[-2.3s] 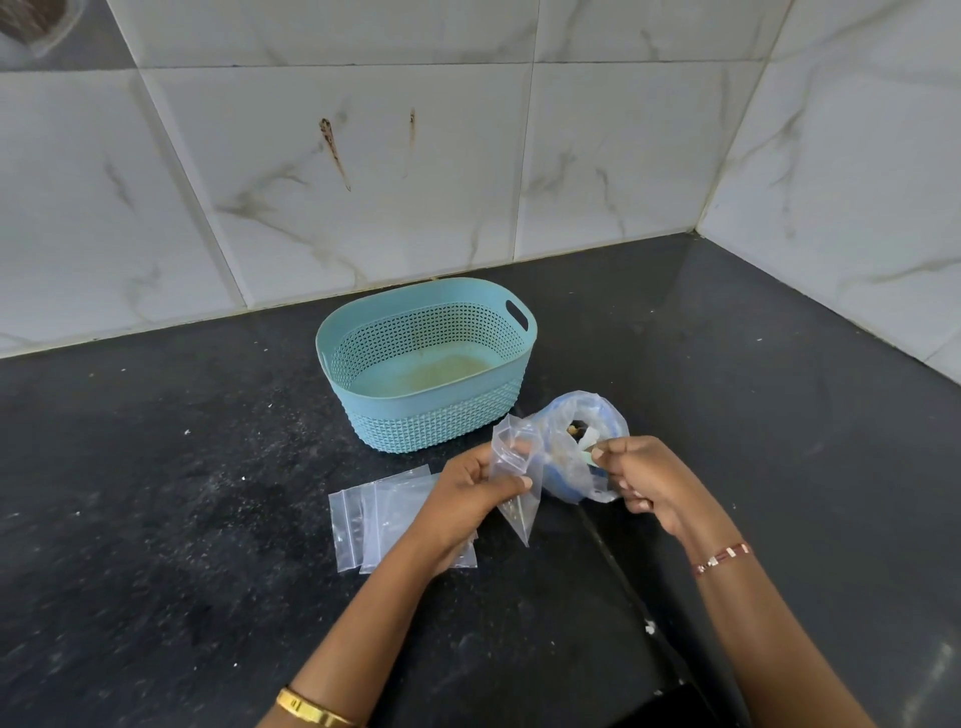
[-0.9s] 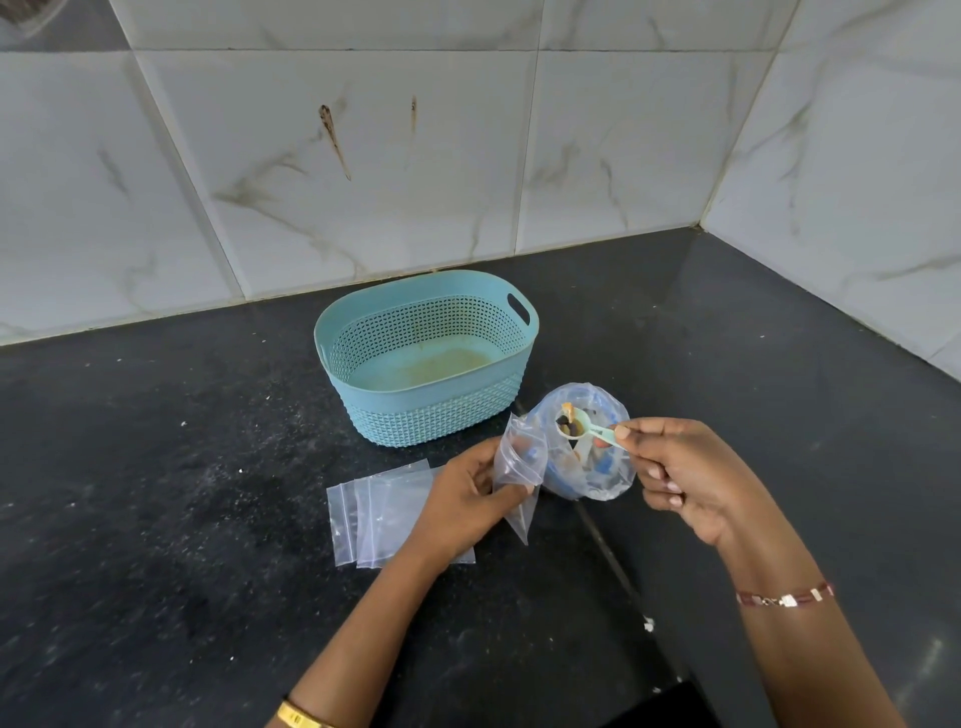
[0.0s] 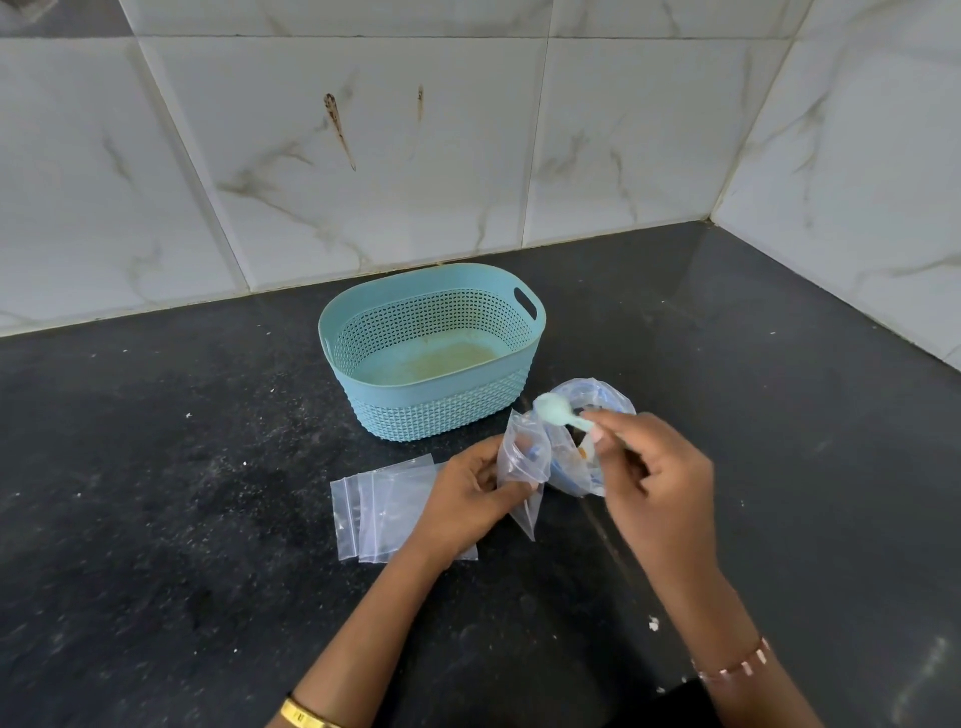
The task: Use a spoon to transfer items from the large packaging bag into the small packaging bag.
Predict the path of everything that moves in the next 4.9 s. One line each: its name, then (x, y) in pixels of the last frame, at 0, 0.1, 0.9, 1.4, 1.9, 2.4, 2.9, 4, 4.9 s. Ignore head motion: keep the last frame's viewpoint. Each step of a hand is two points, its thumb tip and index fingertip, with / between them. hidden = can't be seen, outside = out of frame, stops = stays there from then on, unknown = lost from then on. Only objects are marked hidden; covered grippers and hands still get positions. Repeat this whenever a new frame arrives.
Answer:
mint green measuring spoon: (574, 419) (624, 406) (585, 442) (582, 414) (575, 424) (578, 437) (592, 441) (565, 440) (623, 430)
right hand: (613, 425)/(590, 411) (651, 414)/(626, 402) (597, 457)/(585, 456) (609, 449)/(592, 431) (594, 423)/(582, 425) (591, 440)/(576, 443) (608, 448)/(594, 446) (580, 439)/(564, 434) (644, 433)/(632, 423)

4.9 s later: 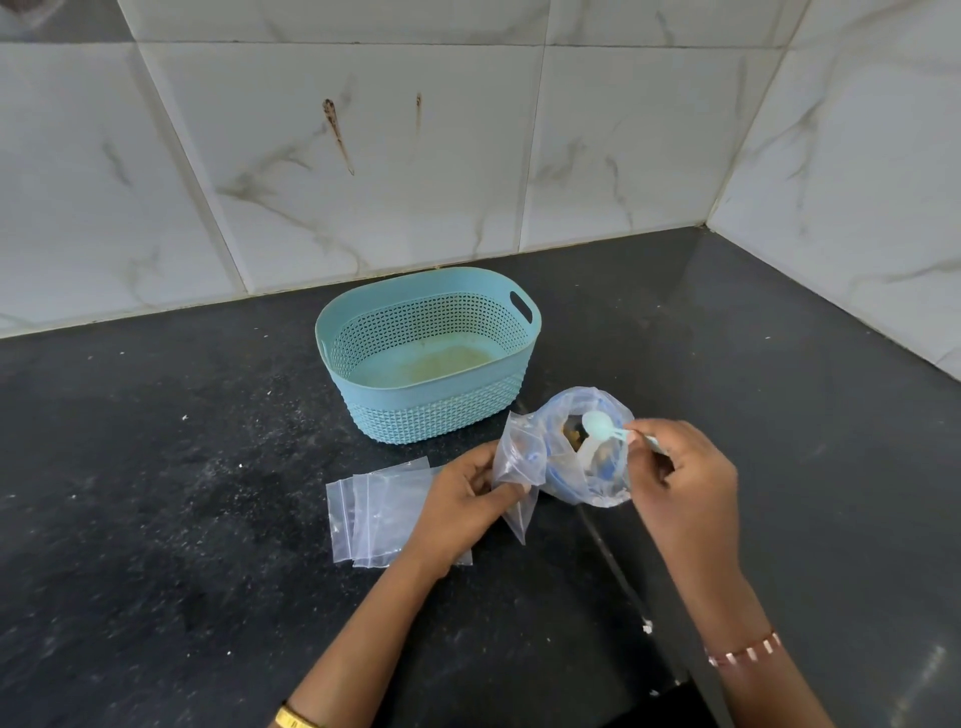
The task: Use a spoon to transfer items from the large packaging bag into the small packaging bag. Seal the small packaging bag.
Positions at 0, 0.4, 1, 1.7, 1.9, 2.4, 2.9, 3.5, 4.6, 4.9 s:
mint green measuring spoon: (617, 432) (584, 442) hidden hidden hidden hidden hidden hidden hidden hidden
small clear zip bag: (520, 474) (509, 470) (517, 494) (512, 497) (509, 481) (501, 485) (504, 488) (514, 489) stops
left hand: (526, 484)/(531, 444) (520, 479)/(530, 454) (536, 529)/(532, 474) (530, 522)/(513, 483) (531, 509)/(510, 473) (496, 460)/(498, 453) (495, 454)/(498, 452) (478, 464)/(479, 464) (472, 460)/(471, 462) (478, 459)/(483, 460)
right hand: (638, 436)/(626, 426) (585, 456)/(591, 445) (554, 467)/(543, 461) (538, 461)/(541, 458) (544, 443)/(543, 446) (528, 456)/(527, 454) (529, 453)/(527, 454) (530, 453)/(530, 455) (524, 463)/(526, 470) (520, 466)/(522, 477)

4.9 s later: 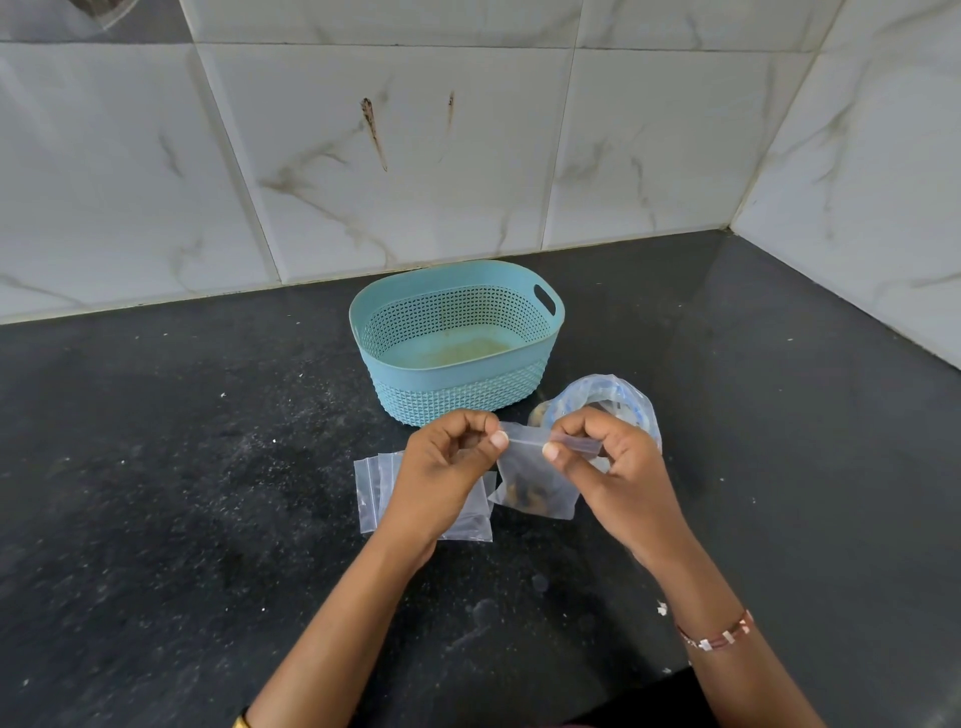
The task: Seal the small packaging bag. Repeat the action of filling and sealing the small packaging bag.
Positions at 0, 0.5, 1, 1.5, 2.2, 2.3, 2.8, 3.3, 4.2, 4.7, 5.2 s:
small clear zip bag: (538, 470) (535, 474) (537, 470) (542, 467) (649, 514) (690, 533) (734, 580) (740, 576) (719, 565) stops
left hand: (503, 437)/(508, 436) (522, 438)/(521, 441) (525, 446)/(526, 442) (515, 440)/(510, 451) (619, 473)/(627, 498) (649, 485)/(664, 511) (732, 550)/(727, 555) (725, 527)/(740, 539) (605, 507)/(629, 500) (387, 487)/(393, 451) (379, 481)/(381, 450)
right hand: (543, 445)/(545, 453) (539, 447)/(541, 455) (539, 445)/(539, 454) (569, 449)/(576, 459) (692, 498)/(707, 512) (726, 507)/(735, 519) (748, 545)/(747, 544) (750, 533)/(748, 533) (680, 486)/(668, 459) (466, 491)/(485, 458) (479, 479)/(475, 477)

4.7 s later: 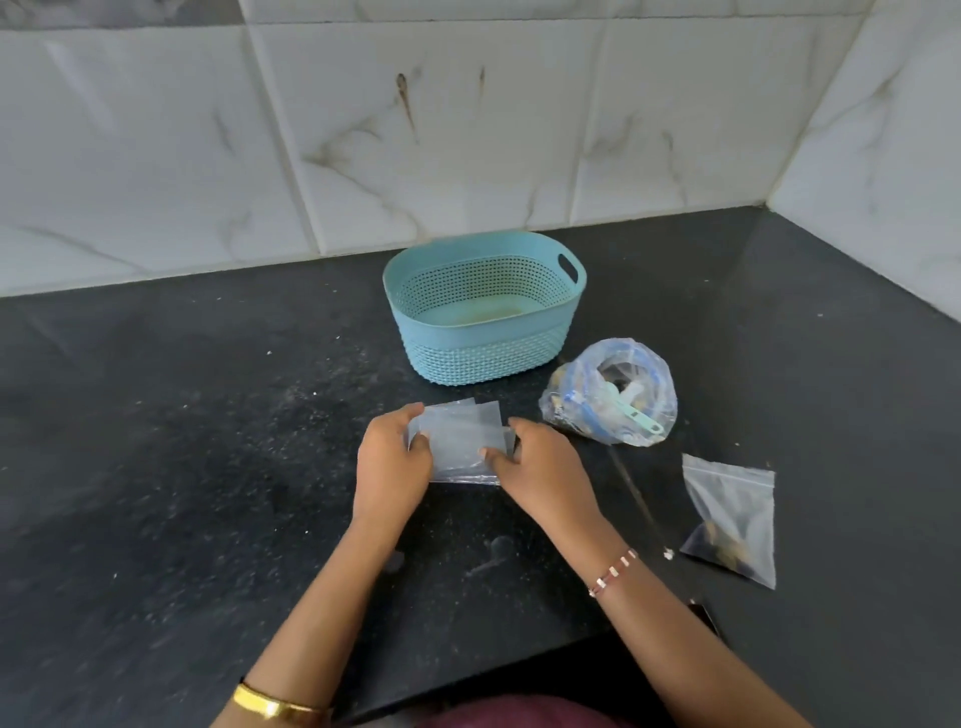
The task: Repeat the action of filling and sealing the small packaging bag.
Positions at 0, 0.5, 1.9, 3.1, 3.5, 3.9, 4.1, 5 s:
small clear zip bag: (458, 438) (451, 442) (500, 400) (514, 402) (514, 388) (508, 391) (508, 406) (560, 433)
left hand: (415, 433)/(420, 402) (407, 428)/(410, 402) (502, 404)/(504, 384) (492, 400)/(484, 389) (488, 402)/(501, 375) (475, 400)/(500, 366) (493, 411)/(528, 363) (592, 460)/(576, 407)
right hand: (487, 440)/(505, 413) (499, 430)/(495, 428) (509, 416)/(505, 436) (536, 400)/(535, 414) (543, 390)/(550, 396) (542, 401)/(543, 395) (539, 396)/(532, 390) (607, 392)/(601, 404)

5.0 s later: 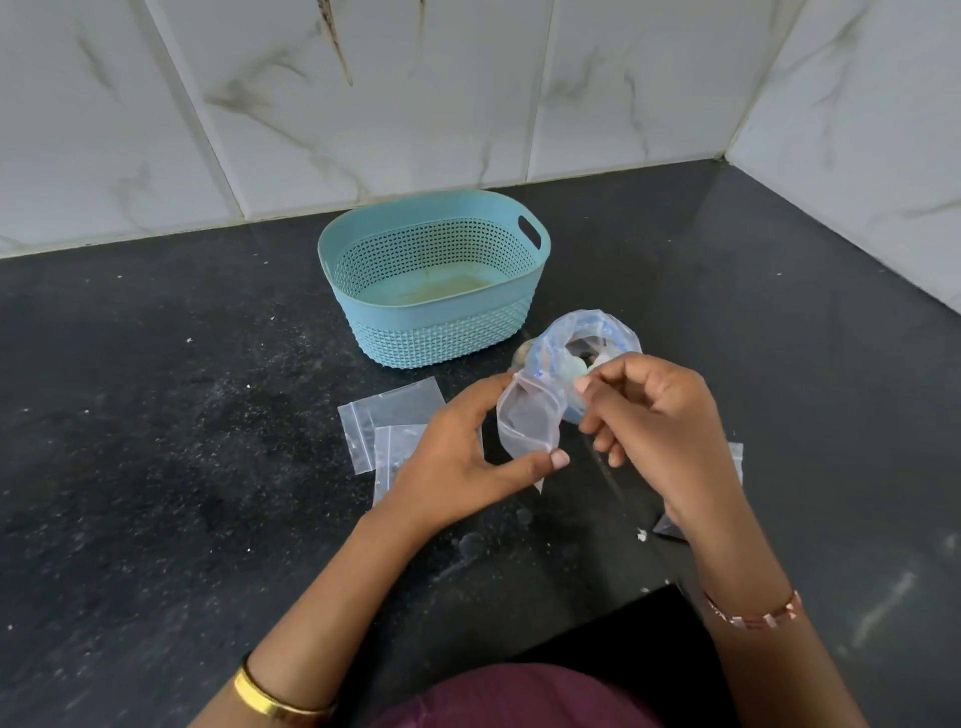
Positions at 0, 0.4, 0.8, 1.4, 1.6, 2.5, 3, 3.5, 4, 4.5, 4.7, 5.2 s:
mint green measuring spoon: (581, 372) (581, 372) (585, 379) (589, 377) (590, 377) (591, 381) (602, 350) (595, 351) (596, 339) (588, 345) (586, 350) (596, 364)
small clear zip bag: (530, 422) (528, 417) (526, 417) (536, 411) (546, 403) (550, 398) (522, 402) (525, 403) (527, 401) (525, 402) (526, 402) (537, 394)
left hand: (567, 455)/(547, 394) (560, 443)/(550, 381) (556, 440)/(553, 384) (564, 440)/(519, 336) (576, 440)/(541, 346) (568, 429)/(530, 358) (543, 421)/(535, 365) (550, 421)/(532, 359) (552, 422)/(534, 361) (547, 413)/(536, 367) (547, 413)/(538, 373) (554, 408)/(550, 369)
right hand: (581, 379)/(575, 392) (634, 366)/(628, 380) (612, 399)/(619, 390) (609, 401)/(618, 378) (605, 402)/(615, 384) (609, 404)/(613, 398) (641, 365)/(620, 352) (622, 371)/(605, 347) (618, 380)/(609, 364) (615, 358)/(612, 366) (611, 360)/(598, 370) (616, 375)/(605, 390)

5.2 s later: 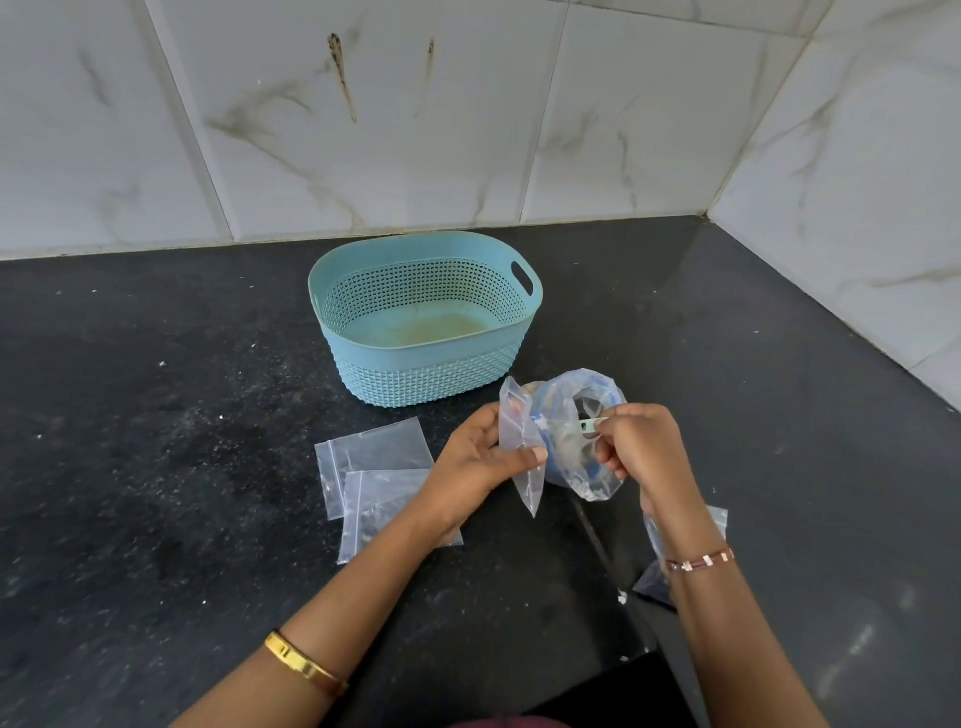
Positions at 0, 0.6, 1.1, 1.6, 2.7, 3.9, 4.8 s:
mint green measuring spoon: (586, 426) (590, 435) (614, 432) (567, 424) (605, 434) (590, 434) (616, 431)
left hand: (539, 460)/(537, 419) (534, 466)/(528, 412) (534, 475)/(516, 403) (536, 470)/(528, 407) (532, 466)/(522, 408) (542, 458)/(543, 410) (542, 470)/(531, 402)
right hand: (602, 427)/(590, 443) (609, 450)/(588, 442) (650, 457)/(627, 450) (607, 440)/(585, 425) (644, 455)/(621, 438) (598, 444)/(580, 448) (652, 456)/(632, 448)

